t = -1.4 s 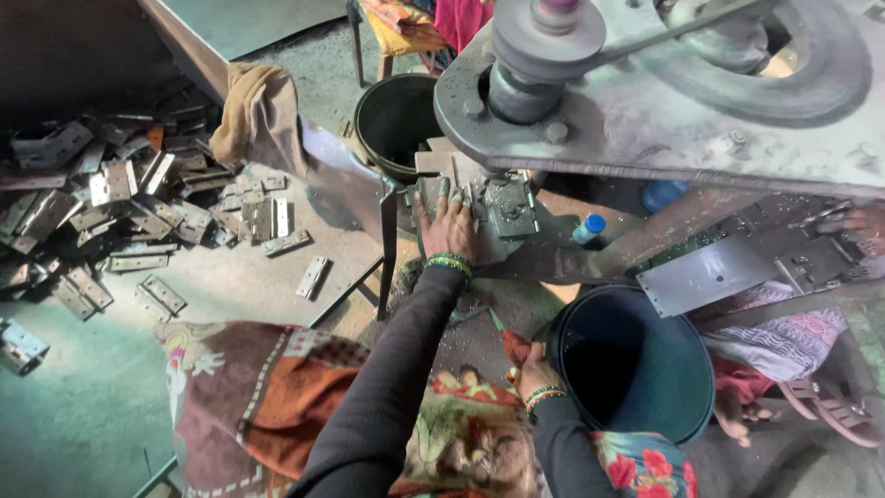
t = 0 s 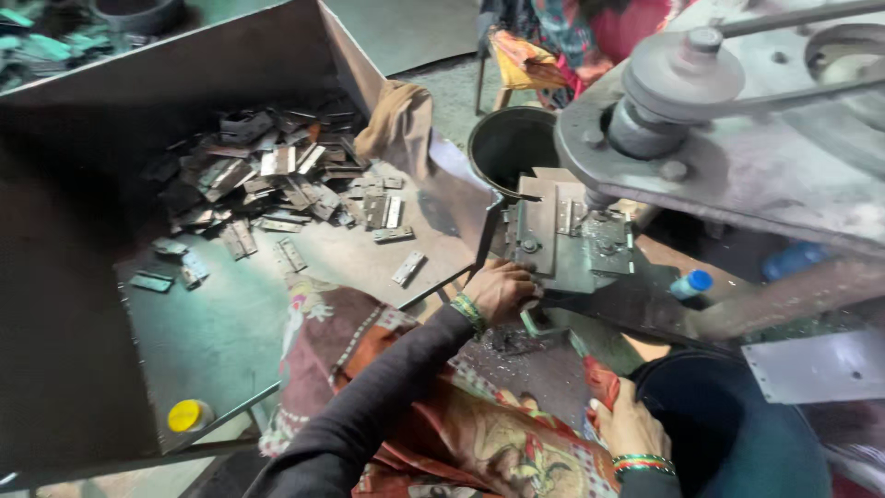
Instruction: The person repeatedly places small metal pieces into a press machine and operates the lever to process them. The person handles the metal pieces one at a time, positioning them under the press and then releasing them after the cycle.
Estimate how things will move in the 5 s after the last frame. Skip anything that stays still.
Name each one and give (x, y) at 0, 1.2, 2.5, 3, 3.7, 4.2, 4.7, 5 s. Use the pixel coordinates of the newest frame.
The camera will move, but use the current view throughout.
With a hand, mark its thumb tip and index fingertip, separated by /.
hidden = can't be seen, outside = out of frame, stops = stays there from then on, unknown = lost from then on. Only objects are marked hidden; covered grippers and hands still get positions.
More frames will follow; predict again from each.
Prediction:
small steel hinge: (408, 268) (528, 269) (563, 236) (566, 208) (568, 250) (576, 249) (567, 244) (566, 235)
left hand: (525, 294)/(530, 286) (519, 281)/(533, 265) (558, 256)/(563, 233) (561, 232)/(566, 217) (571, 286)/(576, 247) (590, 266)/(588, 250) (568, 278)/(574, 260) (555, 269)/(561, 247)

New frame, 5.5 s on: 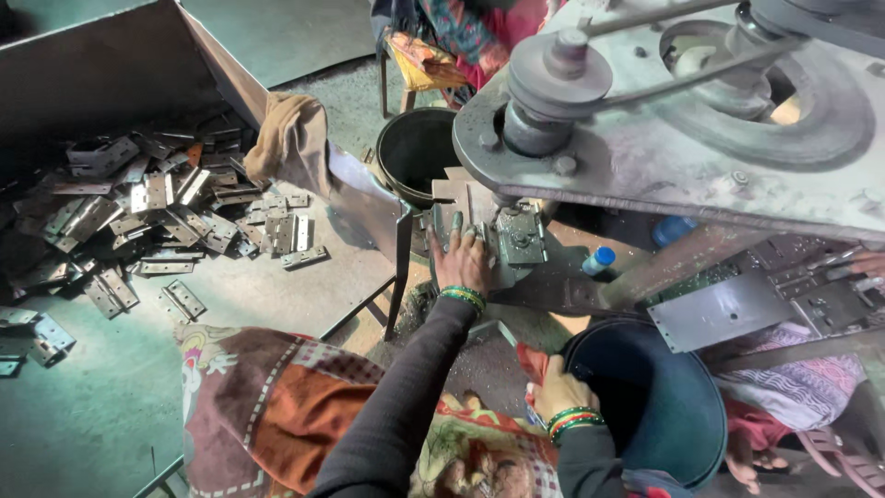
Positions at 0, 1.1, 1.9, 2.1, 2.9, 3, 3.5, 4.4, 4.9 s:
press lever with red cloth-wrapped handle: (532, 362) (524, 372) (524, 367) (527, 367) (522, 365) (524, 368) (527, 371) (520, 374) (521, 378)
small steel hinge: (477, 232) (478, 208) (478, 208) (478, 208) (478, 208) (478, 208) (478, 208) (478, 208) hidden
small steel hinge: (304, 257) (304, 257) (317, 263) (317, 265) (310, 266) (316, 271) (476, 262) (474, 234) (473, 222)
left hand: (471, 256)/(474, 241) (469, 267)/(474, 248) (317, 270)/(305, 255) (315, 272)/(306, 257) (307, 270)/(308, 261) (313, 273)/(314, 264) (470, 267)/(483, 256) (474, 267)/(472, 241) (468, 247)/(473, 230)
right hand: (532, 391)/(554, 375) (523, 394)/(545, 375) (519, 390)/(539, 366) (520, 389)/(542, 365) (517, 386)/(541, 365) (517, 385)/(541, 365) (517, 390)/(543, 373) (514, 399)/(537, 377) (514, 391)/(537, 369)

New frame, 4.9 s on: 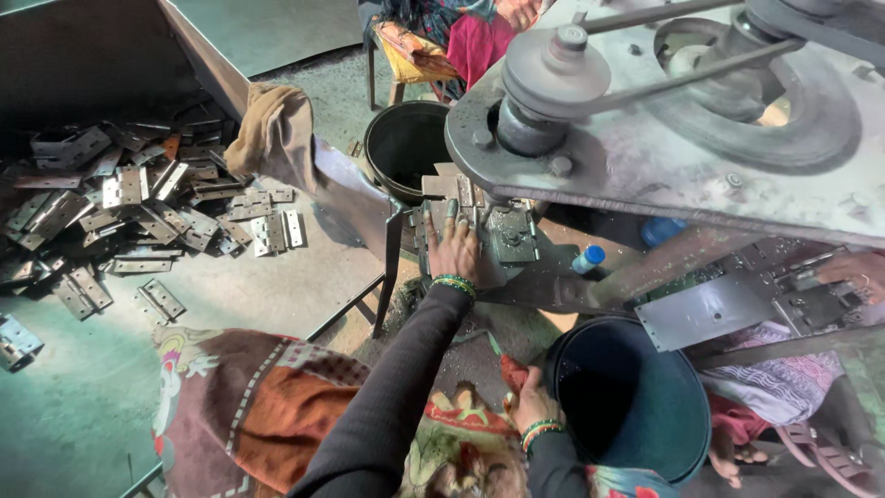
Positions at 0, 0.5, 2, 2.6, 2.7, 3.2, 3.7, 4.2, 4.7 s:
press lever with red cloth-wrapped handle: (513, 373) (508, 367) (493, 355) (490, 359) (498, 360) (521, 363) stops
small steel hinge: (469, 219) (465, 212) (453, 210) (472, 262) (471, 240) (494, 248) (476, 240) (472, 233) (475, 221)
left hand: (462, 243)/(466, 225) (461, 242)/(463, 223) (449, 230)/(444, 206) (457, 267)/(461, 246) (464, 251)/(456, 240) (484, 268)/(476, 239) (469, 262)/(470, 237) (466, 259)/(466, 241) (462, 251)/(468, 227)
right hand: (506, 386)/(529, 365) (505, 395)/(529, 368) (497, 385)/(517, 363) (496, 381)/(512, 365) (501, 382)/(515, 365) (518, 385)/(540, 365) (522, 390)/(539, 373) (515, 388)/(537, 370) (527, 393)/(543, 374)

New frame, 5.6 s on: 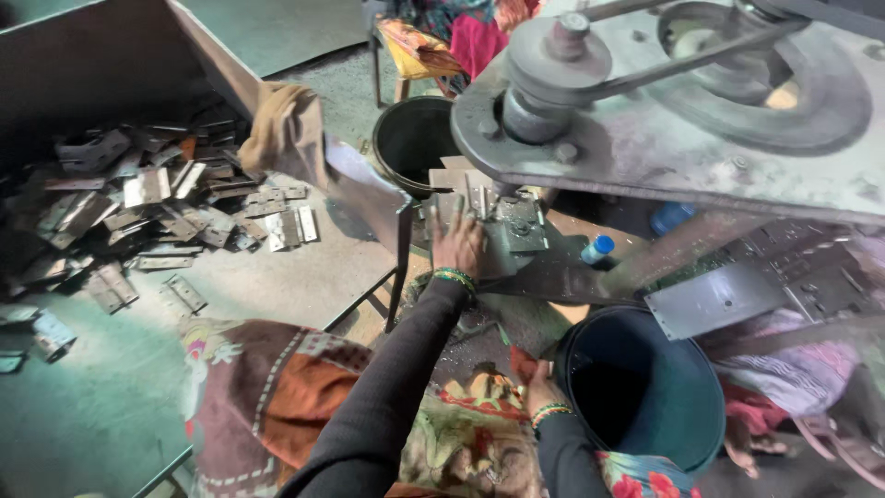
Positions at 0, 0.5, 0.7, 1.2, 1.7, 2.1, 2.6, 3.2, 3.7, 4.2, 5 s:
press lever with red cloth-wrapped handle: (521, 364) (537, 367) (542, 372) (538, 365) (537, 364) (536, 367) (530, 366) (530, 364) (531, 365) (525, 374) (527, 372)
small steel hinge: (282, 230) (281, 234) (287, 225) (297, 238) (323, 254) (341, 274) (347, 272) (357, 275) (492, 260) (476, 236) (485, 237)
left hand: (475, 245)/(477, 231) (303, 243)/(291, 234) (296, 233)/(286, 223) (333, 262)/(318, 243) (327, 261)/(310, 248) (355, 285)/(335, 257) (353, 280)/(339, 259) (364, 276)/(357, 252) (509, 287)/(499, 252) (483, 259)/(477, 246) (478, 264)/(478, 239)
right hand: (522, 390)/(543, 369) (524, 369)/(547, 347) (529, 365)/(553, 341) (525, 377)/(551, 348) (526, 381)/(549, 352) (529, 386)/(556, 357) (526, 385)/(547, 363) (525, 383)/(548, 362) (526, 387)/(550, 363) (527, 390)/(549, 373) (532, 390)/(548, 371)

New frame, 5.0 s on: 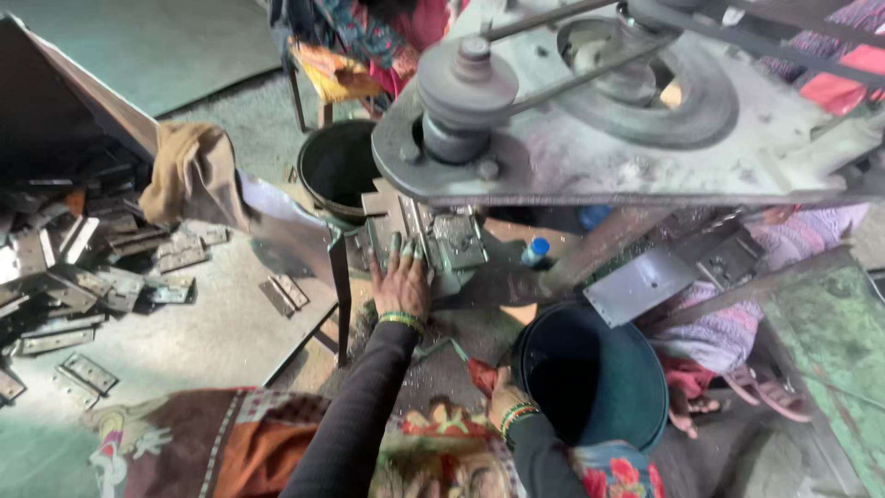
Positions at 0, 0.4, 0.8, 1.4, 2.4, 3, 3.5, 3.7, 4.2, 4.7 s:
small steel hinge: (419, 250) (413, 232) (410, 217) (417, 257) (413, 254) (411, 245) (413, 252) (408, 237) (415, 231) (419, 236)
left hand: (420, 276)/(417, 252) (414, 254)/(413, 236) (408, 241)/(409, 229) (440, 282)/(419, 249) (416, 277)/(413, 265) (408, 275)/(412, 260) (411, 268)/(415, 259) (403, 260)/(410, 249) (406, 266)/(410, 242) (412, 273)/(416, 241)

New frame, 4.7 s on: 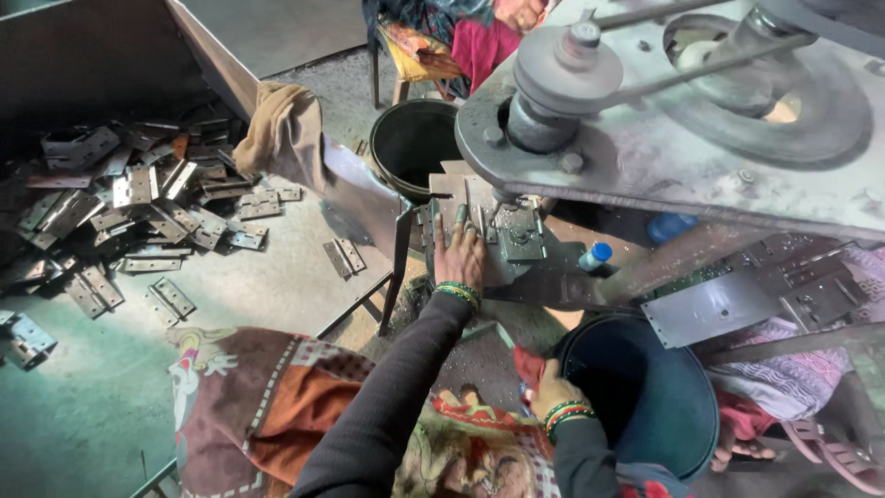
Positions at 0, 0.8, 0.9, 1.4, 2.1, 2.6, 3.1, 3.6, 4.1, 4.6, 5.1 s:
small steel hinge: (477, 223) (470, 218) (473, 214) (473, 218) (474, 200) (473, 202) (466, 197) (471, 178) stops
small steel hinge: (344, 256) (344, 256) (344, 256) (344, 256) (344, 256) (344, 256) (344, 256) (344, 256) (346, 251) (442, 245) (488, 245)
left hand: (466, 259)/(473, 228) (466, 261)/(469, 232) (466, 260)/(469, 233) (463, 264)/(470, 233) (464, 241)/(469, 220) (469, 236)/(471, 217) (472, 236)/(464, 217) (377, 276)/(373, 263) (345, 261)/(323, 246) (427, 270)/(419, 257) (479, 272)/(467, 243)

